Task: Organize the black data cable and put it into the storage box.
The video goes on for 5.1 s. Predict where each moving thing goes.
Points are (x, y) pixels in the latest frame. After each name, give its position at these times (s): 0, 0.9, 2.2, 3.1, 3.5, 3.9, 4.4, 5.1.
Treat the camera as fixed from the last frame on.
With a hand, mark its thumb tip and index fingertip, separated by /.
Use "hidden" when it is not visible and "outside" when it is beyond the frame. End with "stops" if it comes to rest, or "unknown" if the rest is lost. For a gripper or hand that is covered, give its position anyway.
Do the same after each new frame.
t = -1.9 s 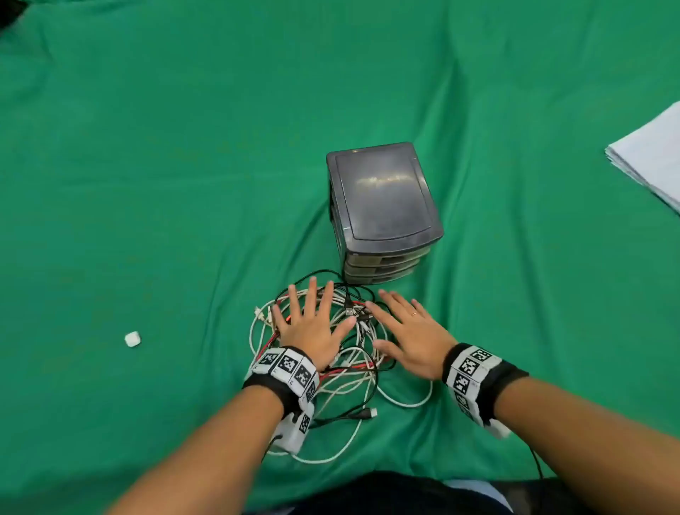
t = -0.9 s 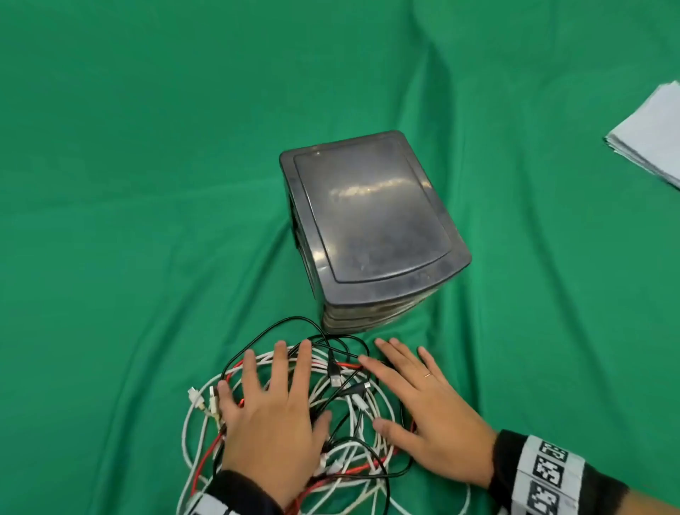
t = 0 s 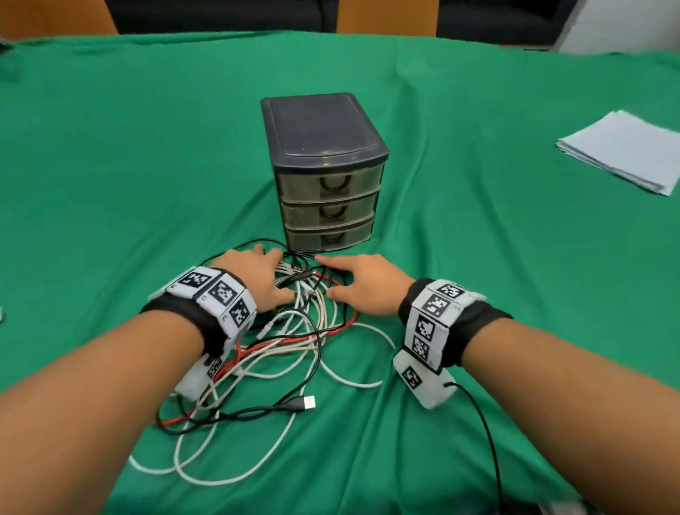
black data cable: (266, 241) (289, 249) (292, 254) (285, 249) (310, 215) (315, 208) (333, 206) (288, 207)
left hand: (293, 293)/(278, 256) (290, 294)/(281, 253) (290, 281)/(278, 254) (259, 253)/(275, 243) (307, 217)/(278, 210) (293, 243)/(287, 236) (308, 236)/(307, 231) (265, 215)/(282, 229)
right hand: (326, 289)/(315, 254) (329, 293)/(319, 251) (326, 274)/(322, 240) (314, 270)/(312, 238) (314, 234)/(318, 246) (340, 225)/(331, 215) (351, 208)/(348, 222) (293, 220)/(288, 198)

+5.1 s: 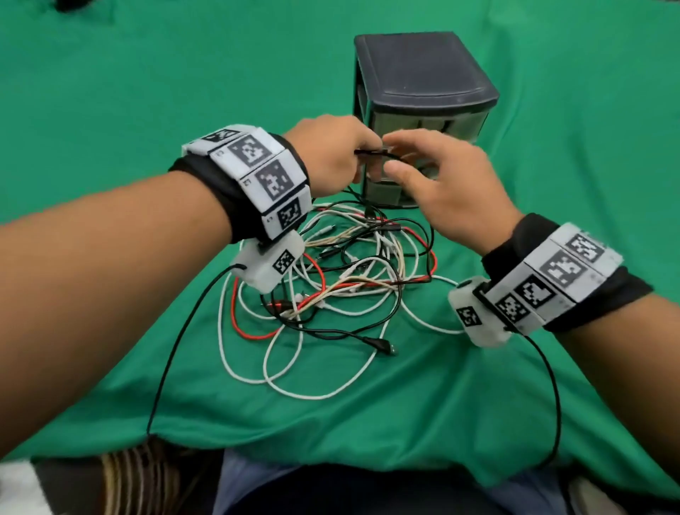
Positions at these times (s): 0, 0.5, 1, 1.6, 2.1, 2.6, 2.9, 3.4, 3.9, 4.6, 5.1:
black data cable: (374, 153) (378, 175) (388, 165) (342, 187) (329, 195) (378, 115) (380, 87) (370, 118) (363, 142) (375, 154) (352, 156)
left hand: (354, 157)/(371, 173) (349, 196)/(365, 167) (382, 167)/(405, 129) (325, 167)/(315, 167) (277, 202)/(282, 204) (354, 103)/(369, 110) (381, 94)/(377, 103) (335, 189)/(330, 183) (328, 158)/(345, 164) (315, 153)/(356, 154) (334, 153)/(355, 170)
right hand: (387, 162)/(382, 139) (400, 163)/(402, 183) (391, 156)/(383, 163) (391, 209)/(386, 198) (385, 223)/(380, 210) (373, 151)/(385, 92) (392, 98)/(394, 124) (420, 88)/(413, 136) (401, 166)/(404, 169) (420, 177)/(408, 177) (369, 180)/(357, 156)

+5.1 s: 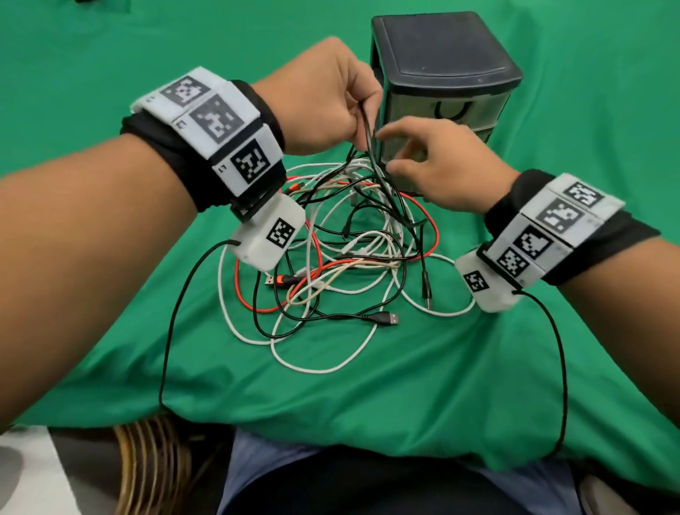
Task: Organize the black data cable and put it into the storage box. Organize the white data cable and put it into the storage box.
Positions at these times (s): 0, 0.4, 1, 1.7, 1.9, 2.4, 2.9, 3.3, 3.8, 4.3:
tangled bunch of cables: (340, 255) (340, 255) (340, 255) (305, 276) (311, 263) (341, 232) (338, 245) (340, 242) (342, 234) (341, 233)
black data cable: (370, 138) (384, 134) (351, 136) (364, 136) (364, 136) hidden hidden hidden hidden hidden
white data cable: hidden hidden hidden (321, 237) (339, 221) (422, 73) (429, 114) (397, 165) (353, 163) (362, 144)
left hand: (352, 135)/(375, 150) (376, 134)/(389, 114) (327, 184)/(317, 181) (313, 184)/(324, 170) (307, 187)/(322, 176) (291, 195)/(299, 184) (376, 185)/(356, 191) (336, 222)/(324, 215) (335, 184)/(332, 173) (323, 157)/(328, 149)
right hand: (386, 163)/(375, 139) (365, 174)/(357, 164) (363, 144)/(360, 144) (311, 236)/(342, 244) (335, 212)/(355, 229) (437, 52)/(442, 102) (490, 0)/(474, 58) (441, 91)/(475, 114) (350, 165)/(362, 170) (422, 129)/(373, 95)

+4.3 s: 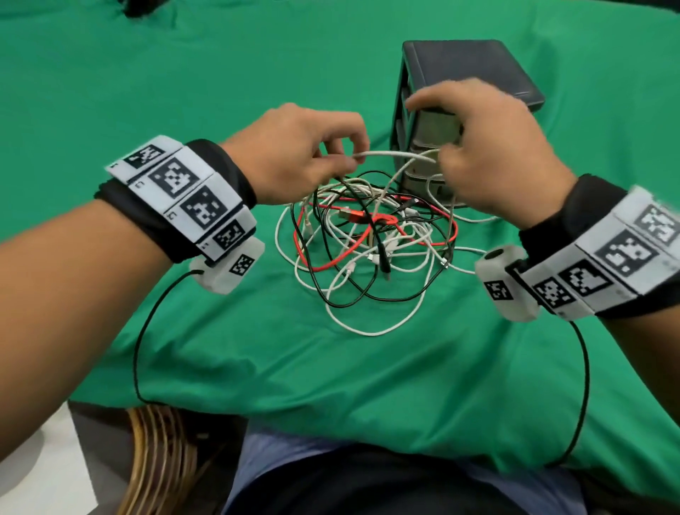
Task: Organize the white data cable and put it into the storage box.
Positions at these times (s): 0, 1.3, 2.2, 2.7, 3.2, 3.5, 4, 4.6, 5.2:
tangled bunch of cables: (370, 234) (372, 238) (365, 256) (369, 259) (374, 249) (372, 244) (369, 241) (376, 253) (371, 253)
white data cable: (393, 154) (424, 46) (500, 80) (355, 186) (370, 122) (399, 95) (406, 126) (372, 153) (382, 127)
left hand: (357, 164)/(362, 157) (361, 146)/(365, 161) (361, 165)/(357, 175) (347, 208)/(353, 192) (342, 200)/(352, 180) (344, 199)/(350, 175) (357, 153)/(353, 159) (375, 188)/(374, 174) (349, 202)/(361, 176)
right hand: (450, 144)/(406, 111) (518, 13)/(513, 45) (349, 136)/(339, 79) (353, 180)/(382, 178) (380, 71)/(391, 90) (452, 28)/(449, 65) (463, 110)/(415, 78) (369, 133)/(377, 132) (392, 81)/(395, 91)

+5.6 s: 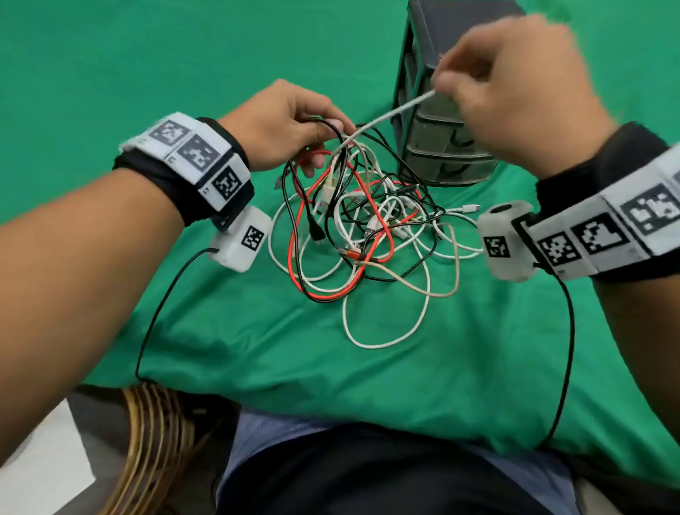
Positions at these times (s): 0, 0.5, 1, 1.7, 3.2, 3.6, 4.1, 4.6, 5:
tangled bunch of cables: (361, 221) (363, 217) (359, 215) (353, 212) (350, 202) (367, 135) stops
white data cable: (404, 108) (348, 147) (370, 99) (383, 119) outside (439, 30) (447, 46) (608, 169) (406, 193)
left hand: (336, 130)/(350, 134) (350, 124)/(373, 109) (356, 98)/(377, 91) (345, 146)/(369, 107) (324, 146)/(348, 54) (380, 103)/(393, 133) (445, 74)/(451, 122) (444, 86)/(441, 116) (402, 64)/(404, 79)
right hand: (441, 70)/(430, 76) (349, 128)/(355, 131) (387, 65)/(386, 79) (411, 109)/(380, 100) outside/(484, 4) (504, 20)/(476, 35) (472, 82)/(469, 35) (430, 155)/(415, 170) (406, 198)/(416, 227)

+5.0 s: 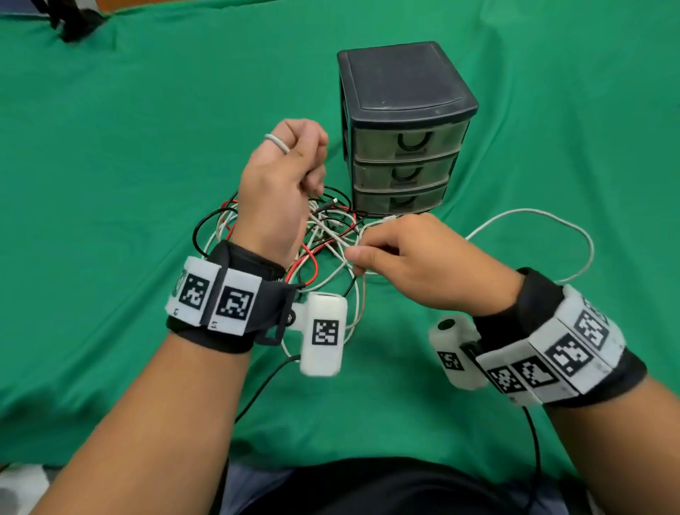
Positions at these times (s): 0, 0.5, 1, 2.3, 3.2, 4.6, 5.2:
white data cable: (342, 246) (396, 184) (374, 187) (356, 189) (385, 219) (397, 119) (388, 132)
left hand: (315, 133)/(319, 146) (371, 183)/(363, 244) (391, 210)/(398, 251) (394, 201)/(359, 228) (395, 229)/(367, 240) (378, 145)/(389, 168) (307, 144)/(308, 185)
right hand: (344, 249)/(360, 273) (383, 192)/(384, 185) (383, 169)/(383, 158) (382, 219)/(385, 203) (428, 186)/(423, 177) (426, 169)/(412, 177) (597, 164)/(607, 117)

